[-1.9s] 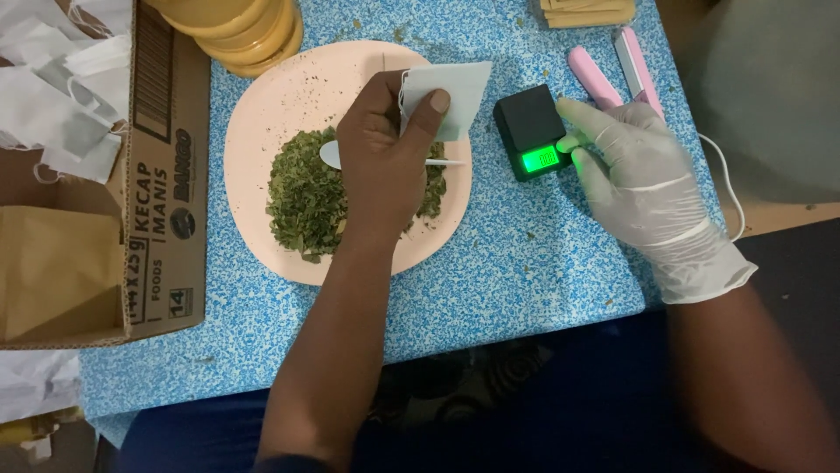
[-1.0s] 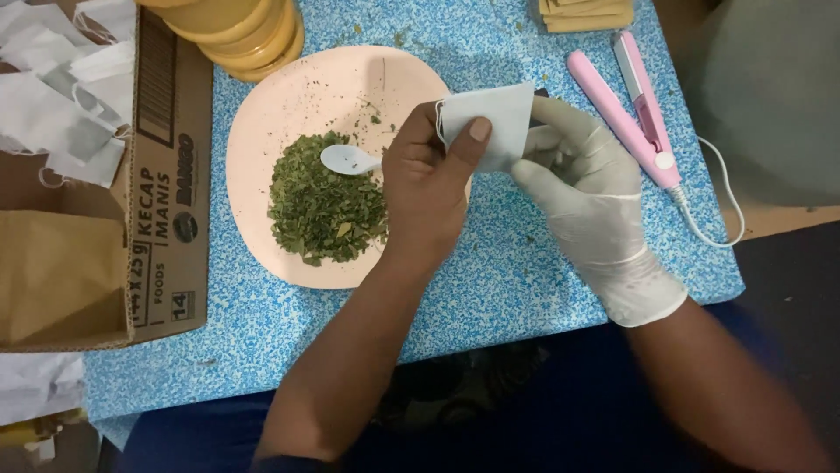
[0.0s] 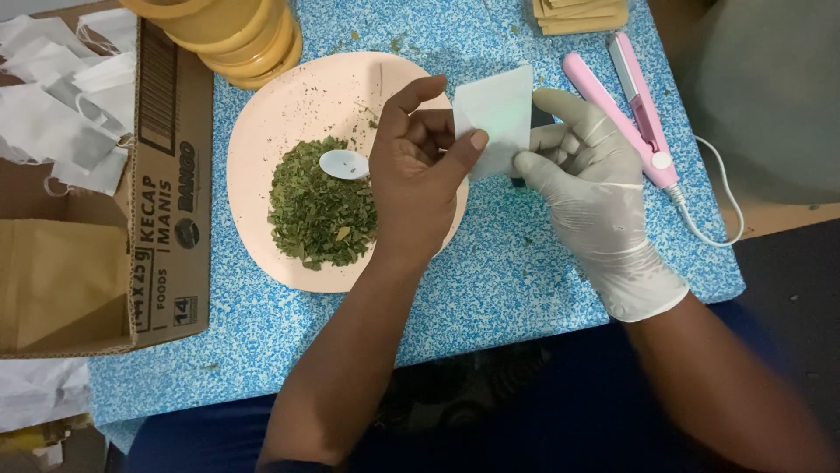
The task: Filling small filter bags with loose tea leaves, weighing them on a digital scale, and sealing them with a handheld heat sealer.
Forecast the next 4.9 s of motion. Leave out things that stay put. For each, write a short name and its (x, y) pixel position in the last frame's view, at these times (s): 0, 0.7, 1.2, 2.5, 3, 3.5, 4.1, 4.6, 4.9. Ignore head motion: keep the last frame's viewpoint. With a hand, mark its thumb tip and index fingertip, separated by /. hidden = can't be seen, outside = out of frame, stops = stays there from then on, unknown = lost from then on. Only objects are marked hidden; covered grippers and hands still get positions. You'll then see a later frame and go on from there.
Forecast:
white filter tea bag: (493, 121) (527, 96) (530, 97) (534, 113) stops
left hand: (478, 135)/(441, 85) (498, 146)/(503, 103) (522, 145)/(509, 107) (437, 118)/(440, 99) stops
right hand: (520, 161)/(535, 98) (550, 131)/(571, 62) (562, 121)/(576, 63) (649, 83)/(643, 64) (653, 81)/(660, 54) (651, 85)/(656, 55) (654, 86)/(659, 55) (653, 86)/(657, 55) (621, 84)/(632, 67)

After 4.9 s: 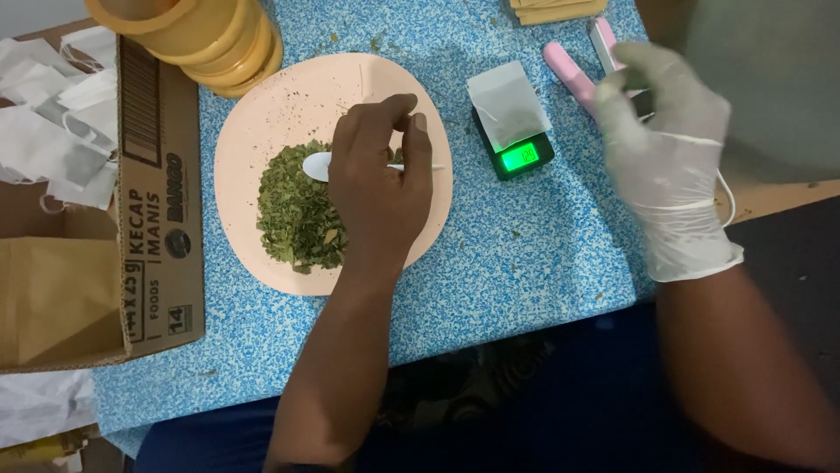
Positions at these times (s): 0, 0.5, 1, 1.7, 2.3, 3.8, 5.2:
white filter tea bag: (508, 106) (508, 106) (503, 106) (457, 93) (403, 150) (432, 131) (412, 169)
pink handheld heat sealer: (591, 75) (591, 75) (591, 75) (591, 75) (591, 75) (606, 90) (465, 148)
left hand: (413, 118)/(415, 103) (412, 121)/(413, 102) (412, 123)/(414, 104) (441, 126)/(415, 83) (450, 164)/(438, 82) (410, 125)/(416, 101) (422, 129)/(418, 107)
right hand: (597, 71)/(606, 53) (547, 104)/(549, 79) (544, 111)/(545, 82) (524, 122)/(535, 73) (484, 156)/(495, 86) (590, 118)/(614, 92) (488, 174)/(499, 115)

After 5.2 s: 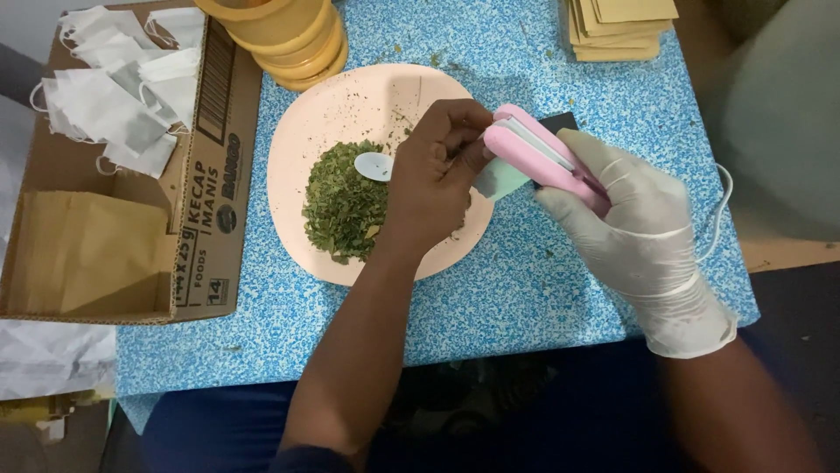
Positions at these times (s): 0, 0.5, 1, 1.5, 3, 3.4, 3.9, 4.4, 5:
white filter tea bag: (501, 172) (503, 173) (500, 163) (455, 155) (406, 181) stops
pink handheld heat sealer: (549, 160) (550, 161) (540, 157) (496, 154) (437, 174) stops
left hand: (492, 141)/(491, 120) (492, 143)/(489, 118) (486, 146)/(487, 99) (425, 147)/(426, 105) (400, 190)/(394, 154) (400, 190)/(397, 163) stops
right hand: (544, 191)/(561, 137) (541, 185)/(549, 151) (539, 176)/(548, 146) (502, 170)/(507, 146) (454, 188)/(457, 151) stops

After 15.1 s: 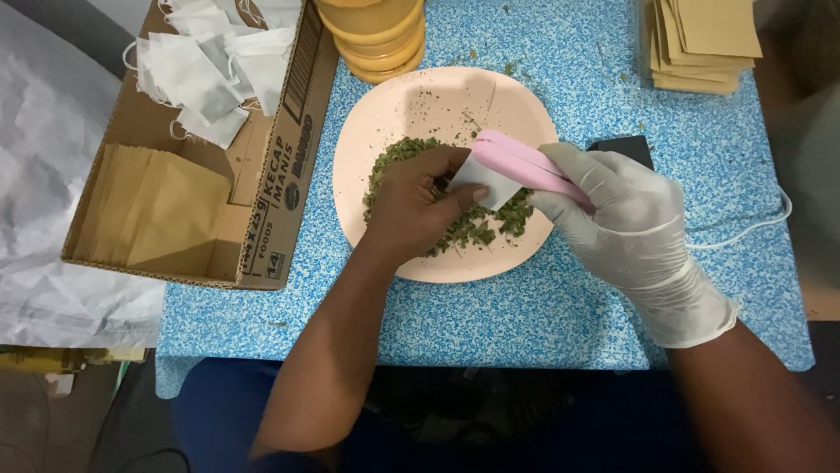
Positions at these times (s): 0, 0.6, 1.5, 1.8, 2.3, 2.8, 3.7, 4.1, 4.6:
white filter tea bag: (488, 180) (489, 179) (489, 180) (489, 180) (489, 181) (488, 162) (484, 160) (501, 172) (513, 197)
pink handheld heat sealer: (534, 171) (535, 170) (535, 171) (535, 171) (534, 172) (694, 87) (736, 160) (750, 180) (750, 180)
left hand: (482, 192)/(480, 160) (481, 190)/(481, 161) (482, 192)/(479, 161) (481, 190)/(478, 161) (482, 191)/(480, 162) (476, 183)/(471, 153) (478, 177)/(474, 143) (496, 191)/(486, 161) (488, 194)/(487, 169)
right hand: (538, 189)/(550, 151) (539, 187)/(549, 149) (538, 189)/(549, 149) (538, 187)/(551, 150) (536, 188)/(548, 152) (666, 111)/(689, 66) (686, 135)/(756, 179) (565, 192)/(566, 154) (538, 198)/(542, 183)

